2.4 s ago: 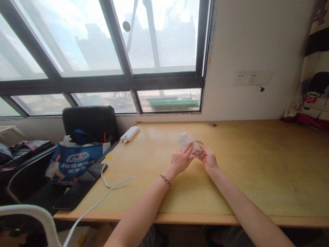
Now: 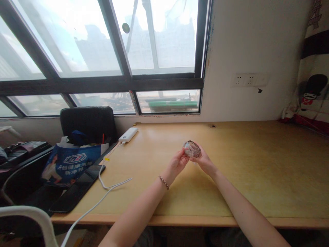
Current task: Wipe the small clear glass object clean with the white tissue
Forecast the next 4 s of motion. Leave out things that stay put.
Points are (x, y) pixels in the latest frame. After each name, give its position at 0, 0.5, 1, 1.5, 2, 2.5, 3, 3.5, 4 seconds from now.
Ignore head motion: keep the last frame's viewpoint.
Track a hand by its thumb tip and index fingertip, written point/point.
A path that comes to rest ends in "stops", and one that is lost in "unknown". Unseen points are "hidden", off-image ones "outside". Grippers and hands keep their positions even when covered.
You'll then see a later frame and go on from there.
small clear glass ashtray: (192, 150) (203, 143) (199, 144) (194, 149) (200, 147) (196, 151) (191, 152) (192, 153) (196, 154)
white tissue: (187, 151) (189, 151) (182, 147) (185, 144) (192, 149) (192, 145) (183, 145) (185, 156) (187, 159)
left hand: (184, 148)/(187, 148) (189, 155)/(188, 149) (179, 146)/(180, 145) (184, 147)/(188, 147) (192, 155)/(192, 150) (194, 158)/(196, 150) (177, 145)/(185, 145) (186, 149)/(189, 148) (188, 150)/(191, 152)
right hand: (191, 158)/(193, 142) (206, 145)/(203, 140) (199, 149)/(199, 140) (191, 157)/(198, 141) (195, 153)/(204, 142) (191, 158)/(197, 143) (189, 161)/(194, 144) (192, 159)/(193, 147) (203, 147)/(194, 148)

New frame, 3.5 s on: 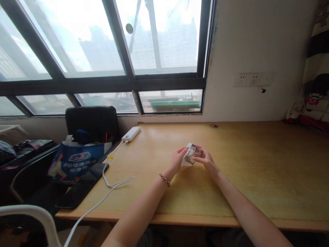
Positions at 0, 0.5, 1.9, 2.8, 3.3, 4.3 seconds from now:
small clear glass ashtray: (194, 153) (198, 154) (199, 155) (197, 158) (201, 151) (202, 152)
white tissue: (187, 156) (189, 158) (190, 161) (189, 160) (190, 162) (197, 160)
left hand: (188, 148)/(191, 148) (190, 150)/(194, 152) (192, 152)/(194, 150) (193, 151)/(195, 150) (192, 152)/(194, 150) (196, 161)/(200, 154)
right hand: (194, 158)/(195, 147) (205, 147)/(196, 148) (205, 146)/(197, 150) (201, 148)/(194, 152) (209, 145)/(200, 146) (210, 147)/(203, 146)

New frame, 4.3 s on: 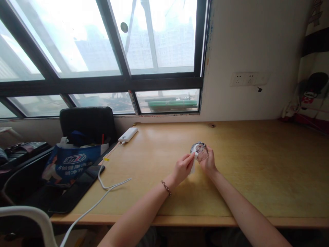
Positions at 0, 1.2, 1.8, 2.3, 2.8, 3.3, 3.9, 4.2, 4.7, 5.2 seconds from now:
small clear glass ashtray: (199, 152) (193, 159) (200, 151) (199, 153) (195, 156) (194, 160) (198, 154) (197, 154) (196, 156) (194, 160)
white tissue: (194, 161) (186, 163) (191, 165) (190, 164) (186, 166) (191, 156) (195, 159) (192, 155) stops
left hand: (193, 161)/(197, 154) (187, 151)/(188, 159) (191, 156)/(193, 158) (191, 156)/(194, 152) (189, 155)/(191, 153) (190, 156)/(192, 155) (194, 162)/(198, 157) (190, 156)/(192, 154) (192, 161)/(196, 157) (191, 159)/(195, 154)
right hand: (207, 146)/(200, 146) (191, 164)/(192, 151) (209, 148)/(201, 146) (207, 148)/(199, 147) (202, 150)/(195, 149) (197, 152)/(193, 153) (204, 149)/(200, 149) (204, 149)/(197, 148) (202, 149)/(198, 150) (197, 151)/(194, 153)

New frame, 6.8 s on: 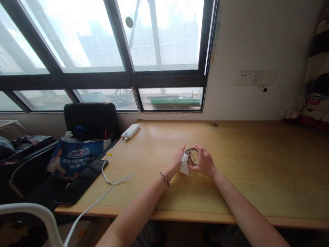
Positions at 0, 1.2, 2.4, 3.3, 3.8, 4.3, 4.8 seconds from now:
small clear glass ashtray: (192, 156) (201, 143) (236, 135) (239, 136) stops
white tissue: (185, 165) (190, 161) (188, 160) (197, 153) (195, 151) stops
left hand: (187, 144)/(189, 153) (195, 155)/(193, 151) (187, 150)/(192, 148) (191, 150)/(195, 149) (191, 150)/(192, 151) (189, 150)/(191, 149) (189, 150)/(190, 148)
right hand: (189, 164)/(193, 147) (199, 150)/(200, 148) (231, 138)/(234, 134) (203, 148)/(200, 146) (203, 149)/(198, 148) (203, 151)/(200, 148) (204, 150)/(202, 149)

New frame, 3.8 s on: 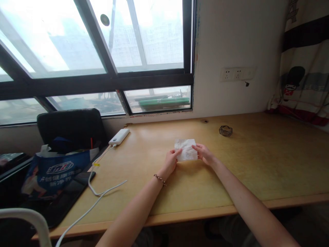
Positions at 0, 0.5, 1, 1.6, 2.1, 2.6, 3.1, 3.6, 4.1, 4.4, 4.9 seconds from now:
white tissue: (186, 150) (188, 150) (187, 149) (188, 151) (189, 149) (188, 157) (185, 151) (189, 151) (197, 147) (192, 155) (189, 155)
left hand: (182, 150)/(184, 150) (181, 149)/(183, 149) (180, 150)/(181, 147) (179, 151)/(181, 148) (178, 154)/(181, 153) (183, 149)/(186, 149) (183, 149)/(187, 151) (188, 153)/(190, 154) (192, 158)/(191, 161) (180, 146)/(190, 148) (183, 149)/(197, 158)
right hand: (193, 147)/(189, 146) (194, 148)/(192, 146) (195, 148)/(193, 147) (197, 148)/(198, 149) (199, 145)/(199, 148) (194, 151)/(196, 149) (196, 145)/(193, 137) (197, 144)/(186, 146) (208, 135)/(196, 136) (202, 138)/(190, 144) (200, 140)/(187, 143)

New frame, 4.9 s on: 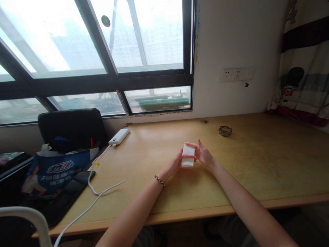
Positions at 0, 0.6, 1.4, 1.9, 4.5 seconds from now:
white tissue: (188, 155) (205, 152) (222, 149) (237, 151) (235, 152)
left hand: (182, 149)/(195, 158) (181, 149)/(191, 158) (191, 162)/(194, 159) (190, 160)/(193, 159) unknown

